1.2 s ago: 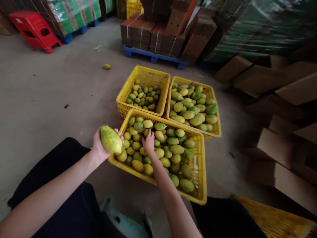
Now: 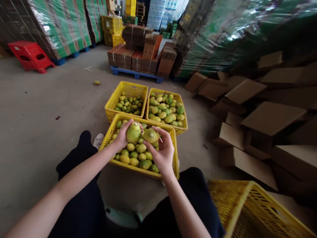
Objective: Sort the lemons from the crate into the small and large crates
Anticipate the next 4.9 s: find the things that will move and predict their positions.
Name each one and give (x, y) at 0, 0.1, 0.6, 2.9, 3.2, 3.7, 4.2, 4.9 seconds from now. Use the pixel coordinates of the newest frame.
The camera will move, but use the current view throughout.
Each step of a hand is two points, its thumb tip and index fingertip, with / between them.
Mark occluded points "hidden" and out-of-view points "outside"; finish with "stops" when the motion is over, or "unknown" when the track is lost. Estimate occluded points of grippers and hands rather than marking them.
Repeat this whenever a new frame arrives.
yellow-green lemon: (133, 132) (133, 129) (135, 128) hidden (131, 129) (137, 129) (144, 130) (142, 125)
large elongated yellow-green lemon: (151, 136) (152, 133) (151, 132) (144, 135) (137, 137) (153, 137) (163, 131) (166, 128)
right hand: (144, 140)/(154, 129) (145, 138)/(155, 128) (143, 137)/(154, 126) (142, 139)/(145, 127) (139, 142)/(137, 129) (156, 125)/(153, 127) (170, 126)/(163, 122) (173, 123)/(161, 123)

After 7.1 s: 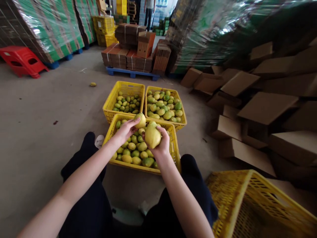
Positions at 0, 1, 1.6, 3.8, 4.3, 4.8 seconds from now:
large elongated yellow-green lemon: (153, 136) (155, 126) (153, 126) (150, 146) (175, 123) (170, 105)
left hand: (142, 118)/(141, 120) (142, 118)/(137, 114) (141, 129)/(136, 114) (123, 146)/(123, 136) (118, 144)/(118, 137) (121, 140)/(121, 135)
right hand: (155, 126)/(153, 126) (154, 124)/(161, 119) (151, 133)/(158, 117) (155, 138)/(150, 138) (176, 117)/(174, 117) (166, 103)/(165, 102)

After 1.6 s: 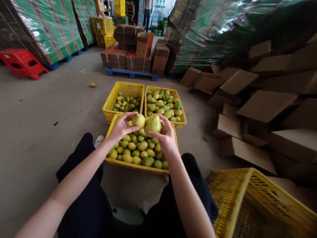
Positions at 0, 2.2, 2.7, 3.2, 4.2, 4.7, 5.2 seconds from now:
large elongated yellow-green lemon: (153, 126) (150, 145) (174, 123) (169, 105) hidden hidden hidden
large ridged pale green lemon: hidden hidden hidden hidden hidden (133, 135) (122, 127)
left hand: (140, 128)/(136, 114) (123, 146)/(122, 136) (118, 144)/(118, 138) (121, 140)/(121, 135) (131, 138)/(130, 134) (131, 127)/(138, 127) (120, 121)/(127, 118)
right hand: (151, 132)/(157, 116) (155, 138)/(149, 138) (175, 117)/(173, 117) (165, 103)/(165, 101) (152, 141)/(153, 135) (145, 138)/(143, 129) (141, 157)/(145, 157)

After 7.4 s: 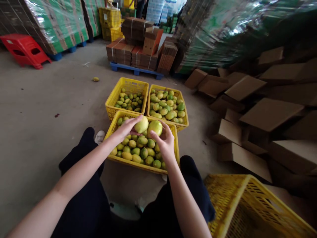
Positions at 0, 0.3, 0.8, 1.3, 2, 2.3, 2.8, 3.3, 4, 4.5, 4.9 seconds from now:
large ridged pale green lemon: (141, 124) (138, 126) (136, 128) (150, 133) (150, 132) (150, 132) (149, 132) (154, 134) (156, 133) (154, 135) (147, 137)
smooth yellow lemon: (155, 129) (152, 131) hidden hidden (138, 127) (138, 127) (135, 124) (133, 121) (131, 121) (128, 119) (127, 118)
left hand: (144, 116)/(145, 122) (139, 117)/(143, 123) (135, 117)/(143, 124) unknown
right hand: (151, 130)/(156, 122) (155, 126)/(151, 127) (138, 132)/(141, 123) (146, 132)/(147, 125) (143, 135)/(152, 125) (145, 136)/(152, 126) (143, 135)/(151, 125) (156, 126)/(154, 127) (160, 124)/(155, 126) (157, 125)/(152, 127) (155, 127)/(148, 127)

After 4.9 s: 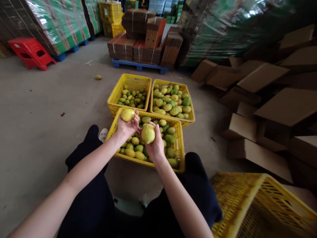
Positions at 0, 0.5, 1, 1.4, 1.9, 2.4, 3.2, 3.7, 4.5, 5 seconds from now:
large ridged pale green lemon: (148, 134) (144, 137) (143, 140) (155, 132) (146, 128) (135, 125) (138, 123) (130, 119) (109, 110) (121, 124)
smooth yellow lemon: (127, 115) (130, 117) (128, 117) (135, 124) (141, 133) (154, 135) (157, 138) (162, 136) (137, 109) hidden
left hand: (126, 112)/(134, 108) (125, 113)/(132, 110) (124, 113)/(131, 110) (133, 118)/(140, 114) (140, 124)/(139, 117) (136, 114)/(138, 120) (133, 114)/(139, 116) (127, 110)/(135, 111) (106, 105)/(109, 102) (120, 120)/(122, 119)
right hand: (156, 123)/(150, 124) (152, 126)/(146, 126) (147, 128)/(145, 128) (154, 124)/(158, 121) (131, 137)/(147, 118) (147, 133)/(151, 128) (156, 127)/(154, 127) (168, 124)/(160, 124) (144, 107)/(138, 114) (148, 127)/(148, 126)

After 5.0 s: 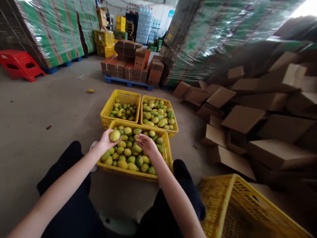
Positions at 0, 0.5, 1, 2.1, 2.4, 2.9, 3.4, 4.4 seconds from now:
large ridged pale green lemon: (115, 136) (144, 133) (150, 110) hidden hidden hidden hidden hidden
blemished yellow lemon: hidden hidden hidden hidden hidden hidden (123, 148) (178, 147)
left hand: (114, 131)/(116, 130) (142, 119)/(143, 122) (154, 111)/(153, 111) (125, 148)/(124, 144) (124, 147)/(125, 144) (124, 148)/(125, 146) (133, 140)/(130, 143) (140, 151)/(139, 143)
right hand: (140, 138)/(140, 136) (178, 142)/(177, 143) (182, 142)/(181, 145) (160, 138)/(162, 137) (161, 139)/(163, 138) (168, 142)/(171, 142) (162, 141)/(163, 140) (189, 137)/(177, 137)

